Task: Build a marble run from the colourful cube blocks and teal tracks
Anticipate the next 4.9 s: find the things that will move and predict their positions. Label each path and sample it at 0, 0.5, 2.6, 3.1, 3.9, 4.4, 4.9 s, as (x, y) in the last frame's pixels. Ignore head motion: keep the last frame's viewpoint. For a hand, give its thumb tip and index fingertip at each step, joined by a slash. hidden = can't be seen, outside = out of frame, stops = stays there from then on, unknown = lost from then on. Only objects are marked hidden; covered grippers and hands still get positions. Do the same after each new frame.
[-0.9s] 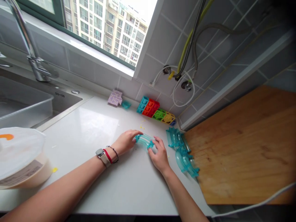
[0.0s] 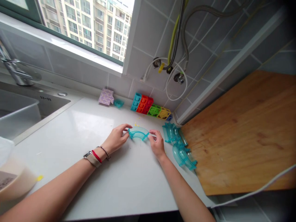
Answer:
curved translucent teal track: (139, 133) (151, 138) (164, 138) stops
lilac twist snake puzzle: (106, 97) (106, 97) (104, 96) (100, 99) (142, 134) (135, 130) (137, 137)
left hand: (128, 133)/(132, 129) (141, 150)/(146, 146) unknown
right hand: (150, 137)/(148, 133) (156, 135)/(152, 131) (100, 100)/(111, 91) (99, 100)/(104, 99) (147, 135)/(146, 137) (144, 138)/(142, 137) (146, 137)/(143, 135)

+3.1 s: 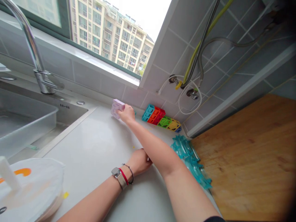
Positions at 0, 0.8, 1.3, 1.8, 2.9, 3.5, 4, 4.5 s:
lilac twist snake puzzle: (117, 109) (164, 149) (159, 145) (162, 153) (161, 165) (160, 164) (160, 163) (157, 164)
left hand: (152, 159)/(153, 161) (162, 155)/(158, 149) (160, 149)/(155, 145) (163, 152)/(159, 148) (162, 151)/(156, 154) (161, 145)/(159, 144) (160, 145)/(160, 155) (159, 150)/(156, 159)
right hand: (117, 111)/(122, 110) (168, 151)/(164, 152) (164, 154)/(160, 152) (166, 152)/(160, 149) (165, 159)/(163, 156) (169, 155)/(164, 149) (169, 157)/(165, 149) (167, 157)/(165, 151)

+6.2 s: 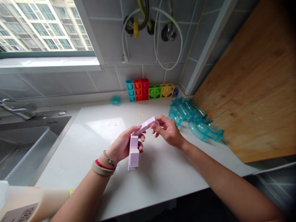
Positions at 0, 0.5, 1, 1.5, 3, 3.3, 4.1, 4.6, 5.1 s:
lilac twist snake puzzle: (135, 142) (132, 151) (135, 156) (138, 148) (148, 136) (148, 137) (150, 139) (150, 147) (149, 140)
left hand: (141, 126)/(144, 133) (147, 132)/(146, 135) (151, 136)/(146, 139) (142, 124)/(147, 133) (155, 139)/(150, 132) (156, 139)/(147, 132) (154, 144)/(150, 128) (148, 141)/(156, 137) (150, 141)/(146, 130)
right hand: (152, 127)/(151, 125) (149, 133)/(152, 135) (151, 124)/(164, 136) (150, 131)/(151, 129) (148, 130)/(148, 129) (149, 130)/(148, 131) (156, 132)/(149, 130) (159, 132)/(146, 124) (158, 129)/(147, 123)

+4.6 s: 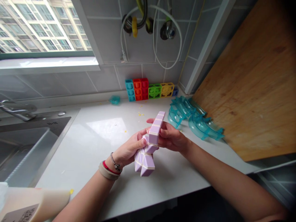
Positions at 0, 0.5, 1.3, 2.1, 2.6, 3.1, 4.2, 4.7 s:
lilac twist snake puzzle: (150, 146) (149, 140) (146, 139) (151, 144) (149, 136) (151, 140) (148, 126) (151, 126)
left hand: (148, 141)/(156, 136) (150, 141)/(146, 130) (151, 140)/(142, 135) (151, 144)/(148, 138) (157, 141)/(150, 136) (155, 139)/(158, 143) (149, 128)/(150, 127) (152, 135)/(147, 131)
right hand: (159, 132)/(146, 123) (158, 128)/(147, 122) (151, 129)/(147, 131) (162, 125)/(149, 130) (152, 125)/(150, 121) (160, 127)/(150, 116) (151, 128)/(150, 123) (150, 130)/(158, 131)

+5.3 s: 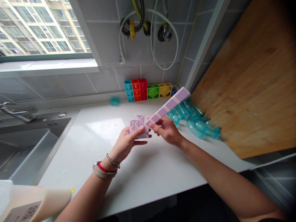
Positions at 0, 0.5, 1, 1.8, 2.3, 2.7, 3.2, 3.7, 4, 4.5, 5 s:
lilac twist snake puzzle: (148, 124) (149, 126) (147, 127) (149, 123) (149, 127) (147, 126) (143, 123) (143, 122) (144, 123) (142, 124) (140, 124)
left hand: (144, 127)/(148, 128) (144, 125)/(144, 130) (143, 124)/(141, 131) (143, 126)/(137, 143) (140, 122)/(136, 139) (144, 125)/(145, 134) (141, 124)/(143, 128) (143, 127)/(141, 127) (143, 126)/(143, 125) (136, 124)/(141, 120) (130, 120)/(141, 118)
right hand: (149, 126)/(148, 124) (146, 130)/(148, 133) (145, 135)/(144, 135) (147, 131)/(149, 128) (145, 134)/(147, 127) (147, 133)/(145, 124) (151, 126)/(148, 123) (151, 122)/(151, 127) (150, 124)/(149, 128) (149, 126)/(151, 131) (151, 127)/(151, 129)

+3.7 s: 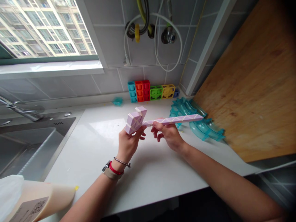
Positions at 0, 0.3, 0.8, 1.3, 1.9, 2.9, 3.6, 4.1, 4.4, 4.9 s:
lilac twist snake puzzle: (146, 123) (147, 123) (145, 125) (143, 125) (153, 124) stops
left hand: (146, 128)/(144, 128) (146, 127)/(146, 126) (139, 124)/(144, 120) (134, 120)/(144, 119) (149, 127)/(152, 128) (150, 130)/(150, 129) (151, 131)/(150, 128) (150, 129)/(148, 129) (148, 128)/(149, 130) (150, 129)/(147, 127)
right hand: (154, 123)/(153, 128) (153, 125)/(152, 129) (152, 127)/(154, 131) (154, 128)/(154, 130) (154, 121)/(155, 123) (150, 128)/(153, 124) (154, 124)/(154, 122) (150, 132)/(150, 127) (149, 133)/(150, 127) (151, 126)/(151, 127)

